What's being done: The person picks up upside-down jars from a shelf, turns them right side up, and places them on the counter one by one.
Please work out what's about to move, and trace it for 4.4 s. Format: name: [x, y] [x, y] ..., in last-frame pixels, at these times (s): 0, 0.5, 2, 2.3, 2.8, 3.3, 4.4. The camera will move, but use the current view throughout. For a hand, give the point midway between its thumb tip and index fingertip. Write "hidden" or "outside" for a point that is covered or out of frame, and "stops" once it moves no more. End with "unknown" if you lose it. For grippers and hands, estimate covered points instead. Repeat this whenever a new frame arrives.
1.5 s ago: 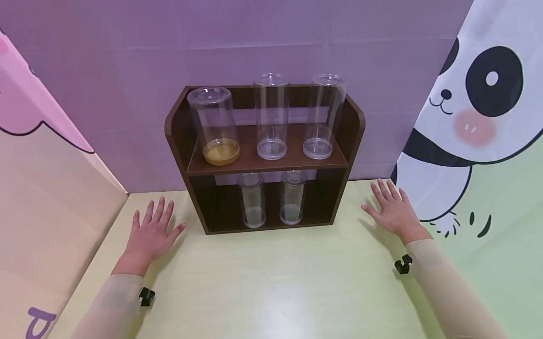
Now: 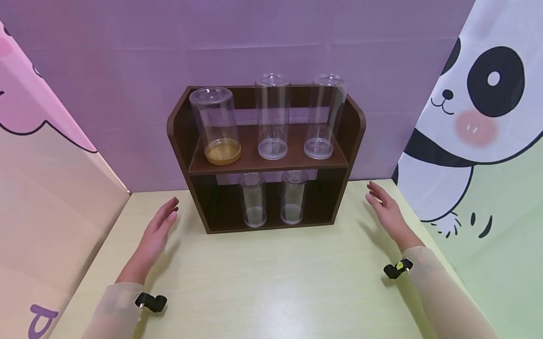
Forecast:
left hand: [172, 204] [178, 212] [187, 223] [197, 231] [223, 237] [235, 219] [246, 208]
right hand: [359, 188] [348, 191] [328, 192] stops

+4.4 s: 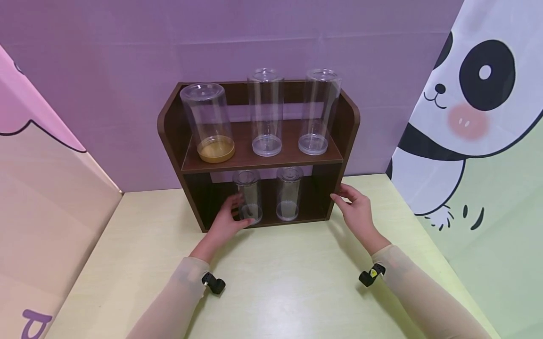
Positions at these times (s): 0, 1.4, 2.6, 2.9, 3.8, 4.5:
small clear plastic jar with clear lid: [249, 197] [251, 214] [258, 226] [262, 226] [269, 230] [269, 229]
left hand: [242, 206] [244, 226] [252, 238] [254, 239] [259, 241] [258, 241]
right hand: [323, 189] [323, 189] [323, 194] [285, 202] [260, 210] [267, 206]

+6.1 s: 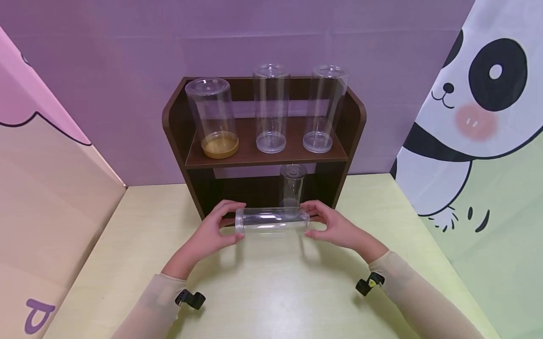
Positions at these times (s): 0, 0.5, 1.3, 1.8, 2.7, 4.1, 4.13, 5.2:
small clear plastic jar with clear lid: [271, 221] [271, 222] [271, 223] [272, 224] [269, 223] [210, 221] [210, 221] [204, 222]
left hand: [239, 220] [240, 212] [252, 203] [264, 202] [263, 203] [202, 200] [201, 200] [195, 202]
right hand: [294, 219] [288, 229] [275, 239] [267, 240] [263, 240] [273, 235] stops

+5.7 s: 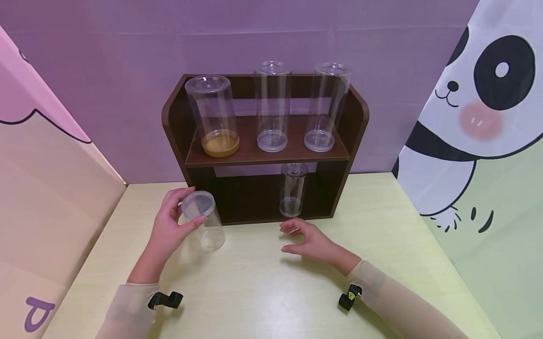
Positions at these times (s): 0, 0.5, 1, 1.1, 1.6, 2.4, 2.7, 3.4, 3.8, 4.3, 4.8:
small clear plastic jar with clear lid: [293, 190] [293, 190] [293, 190] [293, 190] [293, 190] [293, 190] [293, 190] [293, 190] [293, 190] [291, 193] [288, 208]
left hand: [196, 201] [195, 201] [179, 185] [176, 179] [181, 166] stops
right hand: [274, 237] [274, 237] [273, 238] [273, 238] [275, 238] [287, 220] [291, 208] [285, 198] [283, 199] [282, 202] [279, 216]

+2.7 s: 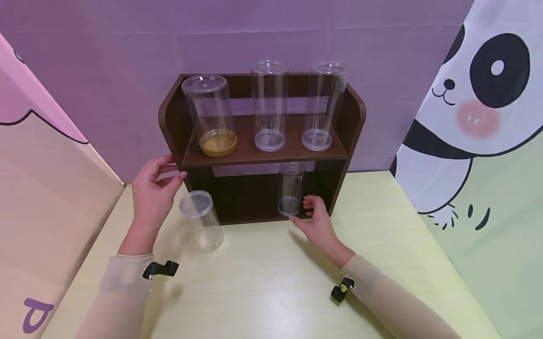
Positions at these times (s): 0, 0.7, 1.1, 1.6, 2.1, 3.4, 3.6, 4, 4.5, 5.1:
small clear plastic jar with clear lid: [290, 189] [291, 189] [291, 189] [289, 192] [286, 208] [282, 224] [280, 224] stops
left hand: [178, 166] [178, 166] [178, 166] [178, 165] [178, 166] [190, 174] [223, 186] [261, 205] [270, 208] [266, 208]
right hand: [290, 207] [283, 197] [281, 198] [280, 201] [278, 216] [274, 232] [273, 232] stops

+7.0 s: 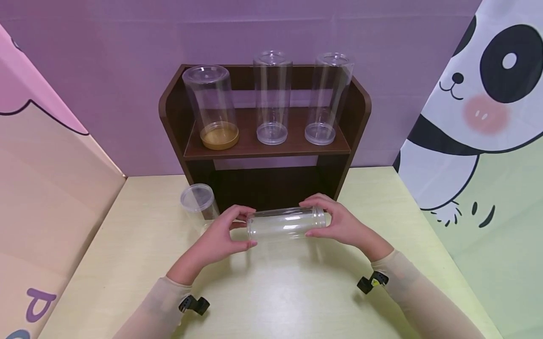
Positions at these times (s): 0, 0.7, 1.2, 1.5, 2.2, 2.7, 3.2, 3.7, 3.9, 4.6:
small clear plastic jar with clear lid: [287, 224] [283, 220] [282, 219] [284, 219] [282, 220] [278, 223] [277, 224] [275, 222] [272, 222] [251, 213]
left hand: [250, 226] [246, 225] [248, 227] [252, 230] [259, 237] [265, 241] [270, 237] [260, 238] [251, 240] [233, 246]
right hand: [295, 219] [303, 213] [304, 207] [302, 203] [287, 201] [275, 204] [271, 207] [269, 204] [265, 203] [244, 197]

